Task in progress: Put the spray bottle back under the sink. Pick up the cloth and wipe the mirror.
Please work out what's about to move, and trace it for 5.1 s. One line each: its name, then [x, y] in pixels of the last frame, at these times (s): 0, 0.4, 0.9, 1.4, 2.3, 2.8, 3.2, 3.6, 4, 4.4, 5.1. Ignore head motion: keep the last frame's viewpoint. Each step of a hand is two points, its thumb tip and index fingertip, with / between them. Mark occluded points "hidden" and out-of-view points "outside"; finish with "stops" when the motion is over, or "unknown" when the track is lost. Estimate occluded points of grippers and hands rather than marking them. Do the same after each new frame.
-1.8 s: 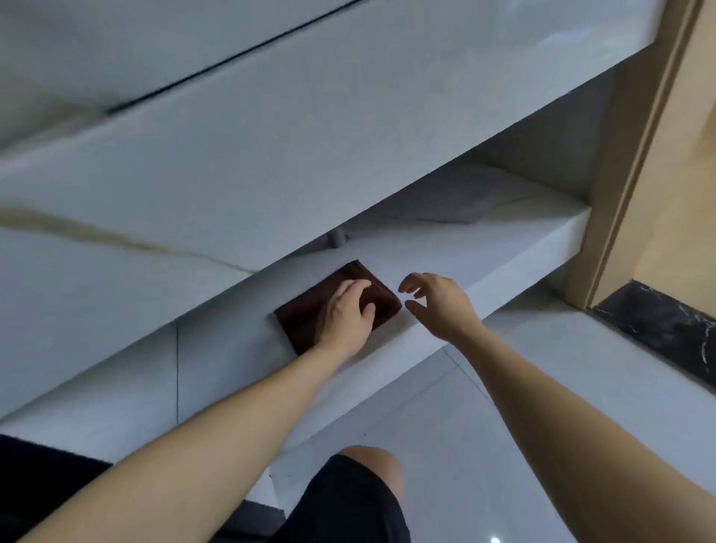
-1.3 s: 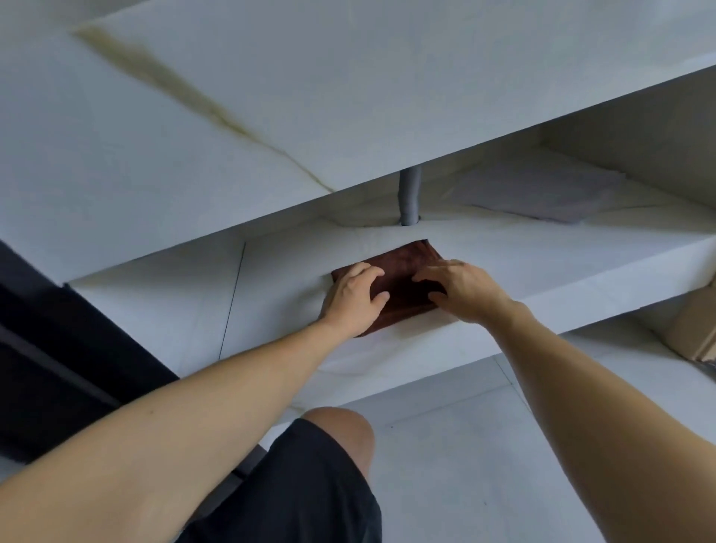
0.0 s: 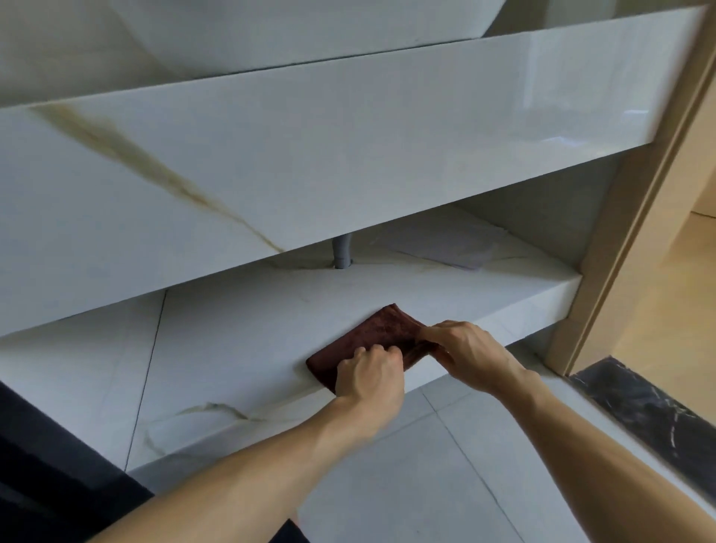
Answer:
dark brown cloth: [369, 341] [526, 324] outside outside outside outside outside hidden hidden hidden hidden
left hand: [380, 370]/[388, 360] [516, 294]/[520, 300] outside unknown
right hand: [429, 346]/[417, 342] [576, 303]/[561, 298] outside unknown

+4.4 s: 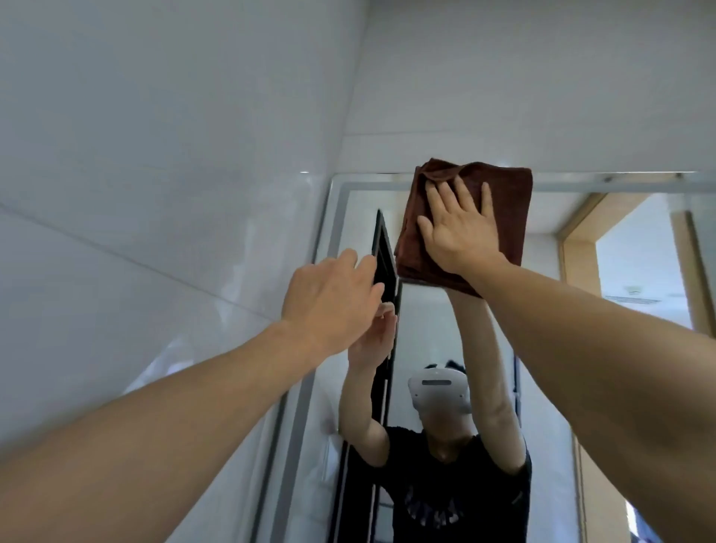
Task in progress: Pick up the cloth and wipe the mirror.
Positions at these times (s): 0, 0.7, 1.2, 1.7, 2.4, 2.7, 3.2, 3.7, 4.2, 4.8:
dark brown cloth: [464, 226] [424, 223] [548, 240] [372, 291] [571, 338] [583, 374] [354, 388] [488, 445] outside outside
left hand: [380, 270]/[361, 273] [382, 299]/[370, 305] [385, 319]/[382, 318] [306, 413]/[308, 408] [446, 444]/[453, 441] [404, 476]/[403, 478] [273, 493]/[270, 503] [376, 504]/[372, 514] [412, 511]/[407, 512] [259, 506]/[264, 473]
right hand: [425, 214]/[433, 182] [384, 221]/[388, 188] [501, 228]/[514, 192] [328, 290]/[341, 254] [515, 332]/[522, 285] [518, 358]/[537, 308] [302, 390]/[316, 346] [434, 458]/[431, 397] outside/[597, 483] outside/[266, 527]

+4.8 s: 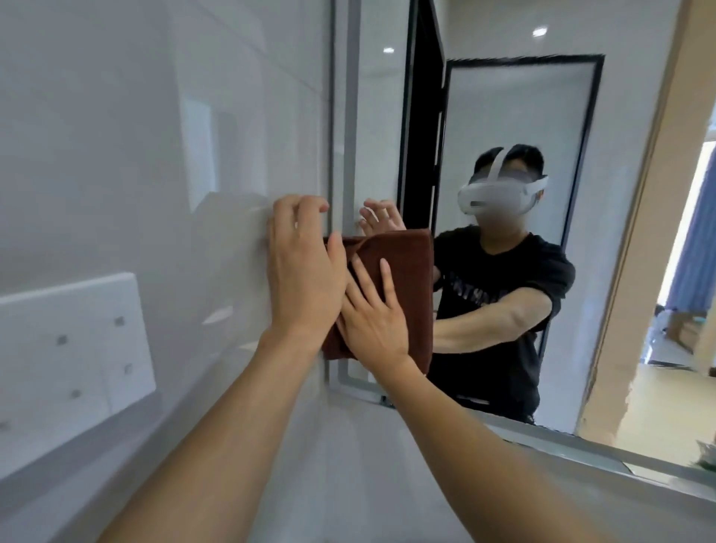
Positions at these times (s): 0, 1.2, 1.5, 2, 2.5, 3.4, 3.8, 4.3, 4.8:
dark brown cloth: [380, 300] [523, 408] [399, 383] [420, 378] [652, 419] outside [685, 60] outside outside
left hand: [326, 236]/[325, 212] [376, 343]/[368, 339] [324, 330]/[320, 326] [364, 312]/[358, 313] [613, 354]/[608, 369] [696, 62]/[710, 15] outside outside outside
right hand: [339, 302]/[337, 270] [472, 413]/[469, 376] [366, 391]/[354, 363] [384, 395]/[371, 364] [589, 424]/[581, 379] outside outside outside outside

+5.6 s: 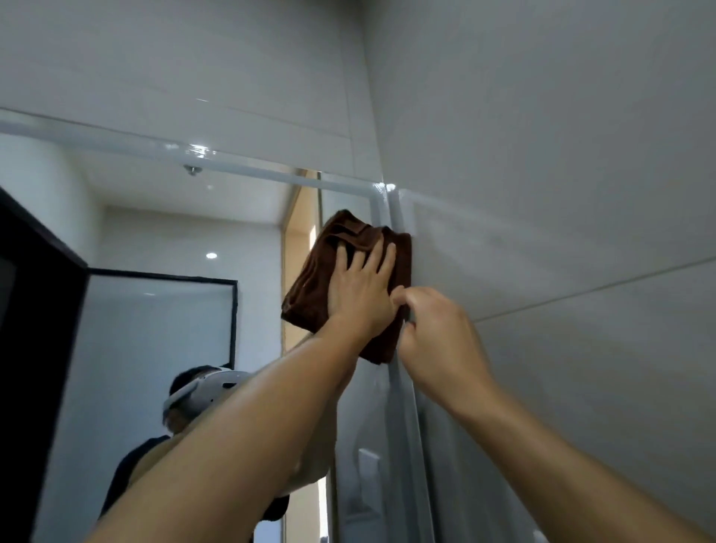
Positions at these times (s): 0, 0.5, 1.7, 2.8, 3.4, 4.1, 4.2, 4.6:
dark brown cloth: [352, 286] [205, 266] [142, 262] [342, 401] outside outside outside [238, 456]
left hand: [399, 285]/[388, 242] [262, 271]/[262, 224] [205, 259]/[202, 213] [395, 411]/[391, 361] outside/[368, 540] outside outside [287, 486]/[305, 417]
right hand: [414, 325]/[390, 305] [336, 298]/[321, 267] [330, 337]/[315, 297] [432, 407]/[409, 373] [448, 480]/[415, 435] outside outside outside/[383, 492]

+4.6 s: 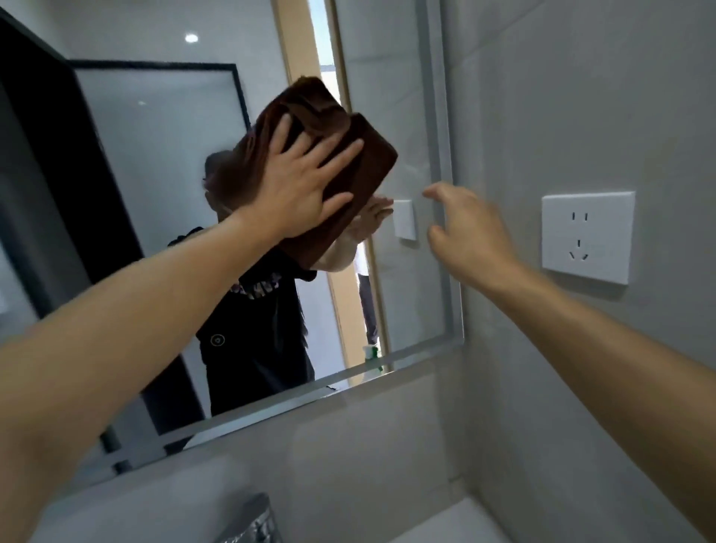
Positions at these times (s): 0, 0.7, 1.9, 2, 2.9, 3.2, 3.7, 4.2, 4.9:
dark brown cloth: [304, 174] [303, 367] [242, 277] [208, 179] [313, 227] outside [330, 82] [310, 46] outside
left hand: [348, 192]/[353, 140] [327, 385]/[345, 349] [270, 299]/[290, 255] [250, 199]/[262, 148] [348, 242]/[361, 208] outside [343, 41]/outside outside [207, 2]/[205, 8]
right hand: [436, 223]/[426, 184] [398, 291]/[391, 253] [323, 267]/[302, 250] [314, 244]/[293, 226] [364, 192]/[344, 170] [352, 133]/[331, 103] [367, 74]/[367, 35] outside outside

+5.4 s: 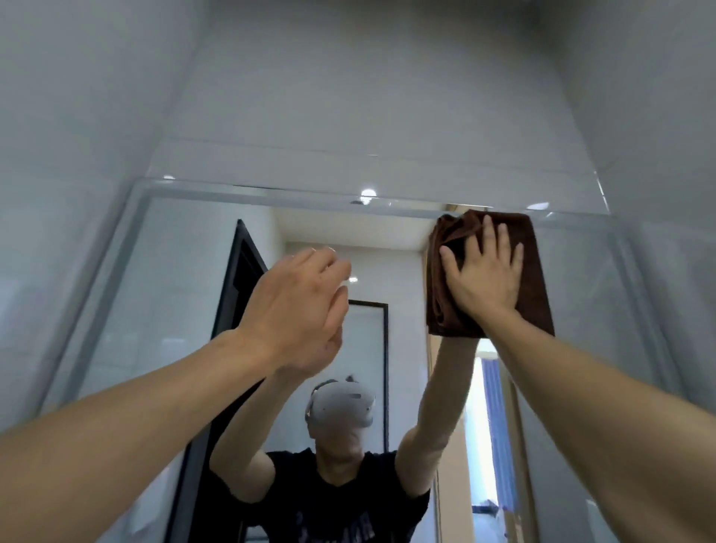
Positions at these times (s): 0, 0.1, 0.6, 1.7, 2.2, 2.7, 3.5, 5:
dark brown cloth: [488, 274] [437, 261] [451, 248] [484, 249] [272, 220] [178, 231] [428, 289] [109, 398]
left hand: [339, 288]/[339, 287] [314, 264]/[318, 253] [402, 261]/[401, 240] [302, 269]/[302, 240] [117, 209]/[127, 204] [70, 196]/[81, 184] [358, 275]/[356, 256] [15, 329]/[38, 317]
right hand: [448, 250]/[470, 231] [392, 239]/[411, 210] [409, 231]/[417, 198] [445, 224]/[464, 209] [214, 200]/[240, 172] [109, 218]/[132, 184] [385, 273]/[400, 237] [35, 389]/[74, 331]

